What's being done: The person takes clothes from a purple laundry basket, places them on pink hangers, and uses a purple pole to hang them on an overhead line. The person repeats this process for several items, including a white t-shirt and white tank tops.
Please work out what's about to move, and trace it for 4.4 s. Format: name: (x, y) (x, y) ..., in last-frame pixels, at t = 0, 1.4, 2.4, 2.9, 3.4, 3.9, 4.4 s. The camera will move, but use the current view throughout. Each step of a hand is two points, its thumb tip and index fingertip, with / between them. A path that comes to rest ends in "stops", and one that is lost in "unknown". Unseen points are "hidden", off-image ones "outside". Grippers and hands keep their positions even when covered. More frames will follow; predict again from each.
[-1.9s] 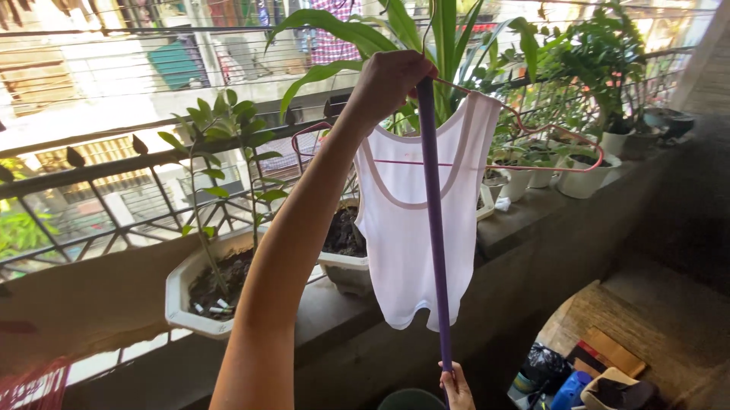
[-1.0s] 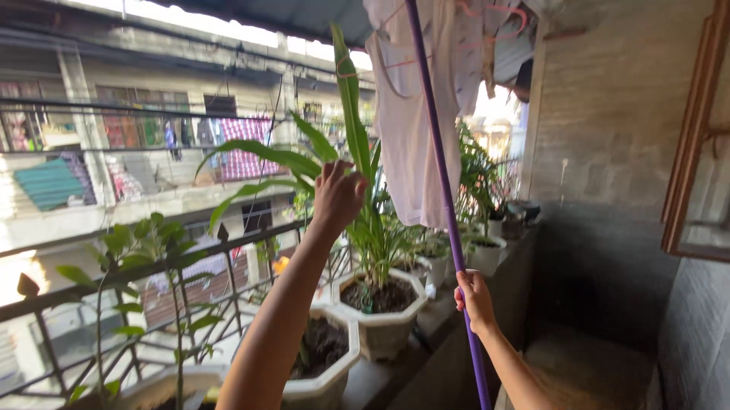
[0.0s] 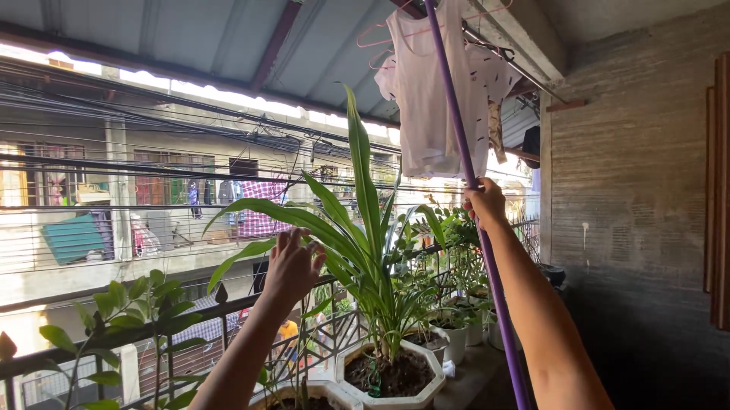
purple pole: (473, 199) (471, 208) (440, 317) (505, 317) (472, 317) (487, 322) (528, 302)
white tank top on pink hanger: (431, 85) (436, 97) (436, 152) stops
left hand: (322, 254)/(321, 252) (323, 273)/(320, 268) (330, 314)/(331, 311) (277, 353)/(282, 350) (278, 379)/(280, 372) (314, 381)/(317, 370) (328, 377)/(332, 368)
right hand: (466, 190)/(471, 183) (461, 180)/(461, 175) (430, 304)/(429, 295) (501, 337)/(504, 327) (476, 338)/(481, 329) (495, 358)/(497, 338) (527, 318)/(533, 305)

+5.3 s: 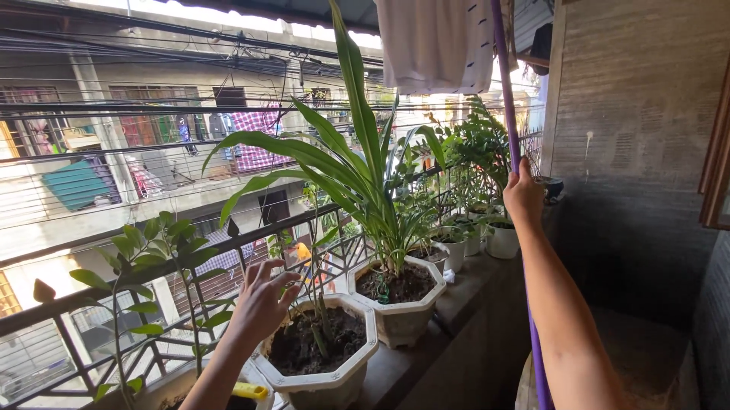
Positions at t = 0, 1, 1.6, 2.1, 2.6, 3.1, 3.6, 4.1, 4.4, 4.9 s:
purple pole: (516, 165) (471, 259) (371, 342) outside outside outside outside outside outside outside
left hand: (298, 290)/(298, 277) (302, 335)/(303, 329) outside outside outside outside outside outside outside outside
right hand: (513, 171)/(525, 154) (467, 250)/(457, 257) (374, 359)/(366, 369) outside outside outside outside outside outside outside

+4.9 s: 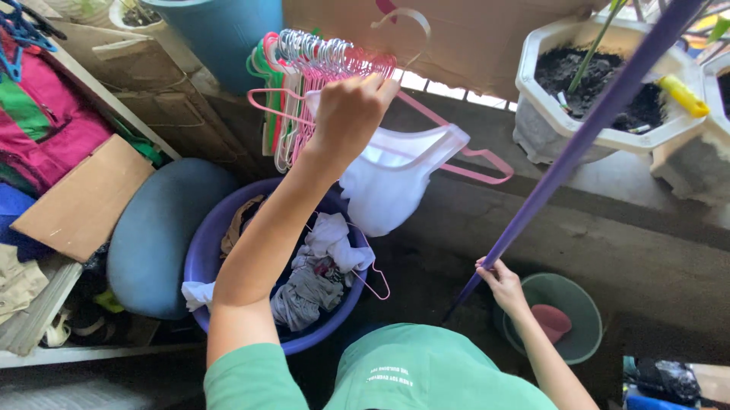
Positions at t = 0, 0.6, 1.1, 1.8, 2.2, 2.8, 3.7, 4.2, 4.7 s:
purple pole: (565, 163) (589, 130) (603, 152) outside outside outside (674, 205) outside outside
white tank top on pink hanger: (388, 171) (607, 122) outside outside outside outside outside outside outside
left hand: (371, 91)/(380, 99) outside outside outside outside outside outside outside unknown
right hand: (478, 268)/(477, 261) (513, 273)/(510, 266) (536, 266)/(534, 262) (573, 267)/(573, 257) (659, 255)/(652, 248) (700, 276)/(687, 268) (579, 272)/(578, 268) unknown

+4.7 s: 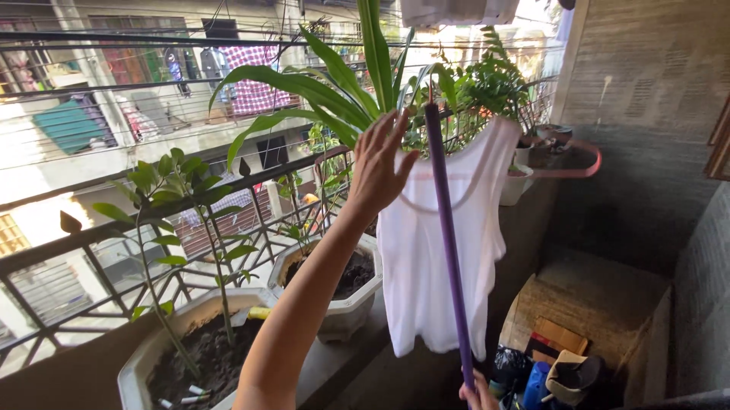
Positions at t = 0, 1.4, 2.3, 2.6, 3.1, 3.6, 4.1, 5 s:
purple pole: (449, 245) (490, 67) outside outside outside outside (487, 1) (445, 123)
white tank top on pink hanger: (439, 239) outside outside outside outside outside outside outside
left hand: (414, 151)/(407, 112) (301, 174)/(296, 158) (301, 184)/(296, 170) (306, 188)/(302, 173) (303, 188)/(298, 172) (310, 186)/(307, 171) (312, 188)/(310, 172) (313, 209)/(311, 199)
right hand: (464, 377)/(468, 353) (487, 2)/(480, 2) (484, 7)/(475, 12) (489, 0)/(480, 10) outside/(482, 3) outside/(485, 2) outside/(479, 1) (439, 86)/(425, 93)

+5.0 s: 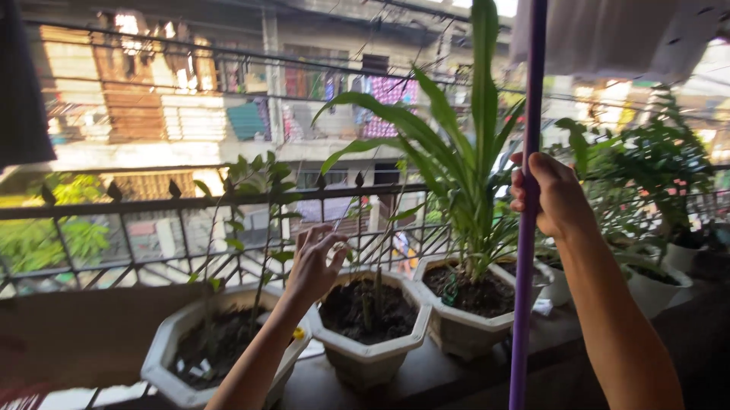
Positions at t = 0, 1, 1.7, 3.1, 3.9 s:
purple pole: (528, 199) (291, 405) outside outside (256, 409)
left hand: (344, 252)/(345, 241) outside outside outside (93, 328)/(109, 337)
right hand: (530, 154)/(510, 157) (305, 332)/(299, 327) outside outside outside

